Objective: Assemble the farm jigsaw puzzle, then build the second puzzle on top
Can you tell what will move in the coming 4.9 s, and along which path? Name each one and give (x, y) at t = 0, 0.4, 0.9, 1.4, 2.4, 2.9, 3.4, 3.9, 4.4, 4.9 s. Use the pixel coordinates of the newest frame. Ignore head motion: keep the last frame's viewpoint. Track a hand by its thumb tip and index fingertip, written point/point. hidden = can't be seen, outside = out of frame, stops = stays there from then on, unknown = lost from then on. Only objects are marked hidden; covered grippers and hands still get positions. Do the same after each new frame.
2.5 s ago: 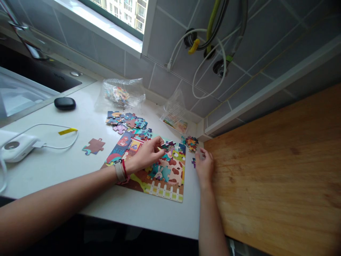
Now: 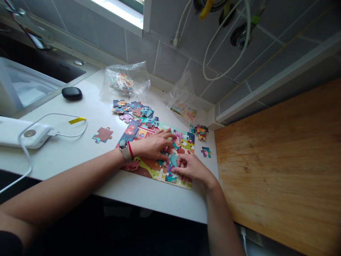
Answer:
left hand: (168, 161)/(168, 153) (168, 162)/(169, 153) (174, 142)/(174, 143) (172, 139)/(172, 140) (166, 140)/(174, 142) (166, 140)/(173, 142) (167, 141)/(174, 143) (163, 141)/(174, 144) (167, 142)/(174, 145) (171, 152)/(176, 142)
right hand: (170, 171)/(179, 169) (179, 156)/(187, 162) (185, 146)/(188, 153) (175, 159)/(176, 158) (177, 159)/(177, 157) (176, 156)/(176, 153) (176, 155)/(176, 153) (176, 157)/(177, 154) (174, 155)/(176, 156) (172, 158)/(175, 161)

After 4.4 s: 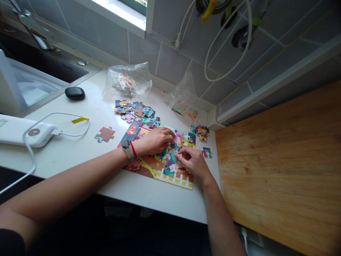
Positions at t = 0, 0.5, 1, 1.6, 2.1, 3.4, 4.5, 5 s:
purple puzzle piece: hidden hidden hidden hidden hidden (200, 129) (189, 140) (186, 143)
left hand: (168, 142)/(175, 145) (172, 152)/(177, 142) (171, 154)/(177, 142) (170, 154)/(180, 135) (171, 154)/(179, 139) (171, 141)/(177, 142) (173, 141)/(175, 142) (172, 145)/(177, 142)
right hand: (175, 155)/(177, 156) (173, 158)/(176, 161) (200, 140)/(204, 135) (197, 133)/(205, 126) (207, 134)/(212, 132) (199, 133)/(198, 128) (187, 140)/(192, 145) (183, 145)/(185, 138)

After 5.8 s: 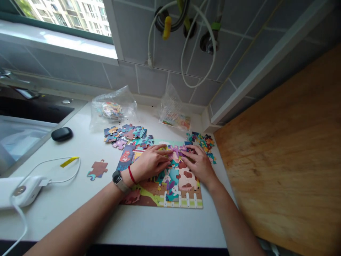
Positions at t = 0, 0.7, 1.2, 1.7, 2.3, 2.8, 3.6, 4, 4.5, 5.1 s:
purple puzzle piece: (182, 150) (180, 151) (182, 162) stops
left hand: (170, 163)/(171, 164) (174, 169)/(178, 161) (173, 167)/(177, 162) (173, 167)/(177, 161) (174, 167)/(176, 150) (173, 167)/(176, 153) (173, 167)/(175, 158) stops
right hand: (183, 157)/(180, 152) (181, 157)/(177, 152) (181, 167)/(178, 161) (181, 169)/(177, 165) (183, 166)/(181, 159) (185, 165)/(183, 160) (184, 164)/(182, 160) (191, 153)/(189, 148) (197, 143)/(192, 142) (196, 141)/(195, 136)

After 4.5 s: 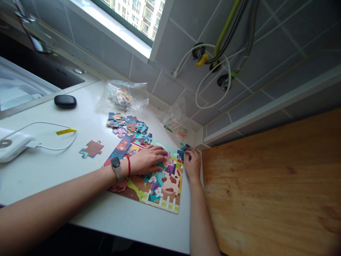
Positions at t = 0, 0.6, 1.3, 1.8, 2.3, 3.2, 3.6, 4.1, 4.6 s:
left hand: (163, 170)/(166, 162) (163, 169)/(167, 161) (164, 148)/(168, 139) (165, 151)/(169, 142) (165, 152)/(169, 145) (165, 154)/(167, 155) (165, 154)/(167, 151) stops
right hand: (188, 154)/(183, 152) (187, 153)/(187, 148) (187, 153)/(187, 152) (191, 154)/(195, 153) (195, 157)/(197, 153) (188, 162)/(191, 160) (189, 161)/(189, 153) (188, 160)/(193, 152) (195, 156)/(196, 151)

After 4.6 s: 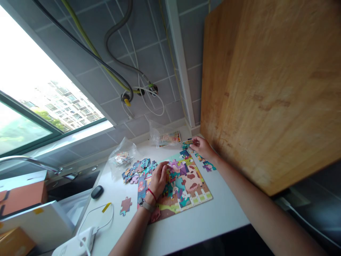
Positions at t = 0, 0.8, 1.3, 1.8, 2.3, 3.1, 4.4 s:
teal and yellow corner puzzle piece: (194, 142) (206, 187) (201, 192) stops
left hand: (166, 166)/(169, 164) (169, 168)/(171, 167) (171, 170)/(174, 169) (175, 174)/(176, 166) (182, 215)/(188, 193) (202, 161)/(199, 149) (191, 152)/(191, 148)
right hand: (190, 144)/(189, 141) (206, 186)/(210, 194) (206, 203)/(198, 193) (207, 200)/(201, 192) (207, 197)/(204, 190) (210, 198)/(204, 194) (208, 194)/(205, 194)

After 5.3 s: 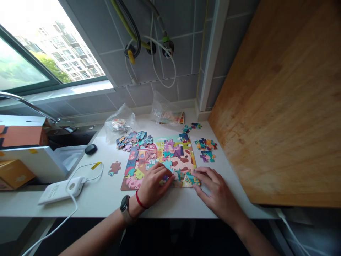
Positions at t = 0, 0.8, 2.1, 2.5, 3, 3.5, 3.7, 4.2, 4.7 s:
left hand: (173, 176)/(172, 180) (177, 186)/(180, 179) (180, 186)/(184, 183) (177, 186)/(183, 179) (168, 188)/(173, 175) (171, 188)/(176, 177) (171, 188)/(176, 177) (169, 187)/(176, 177) (168, 187)/(178, 180)
right hand: (196, 183)/(190, 174) (195, 185)/(188, 180) stops

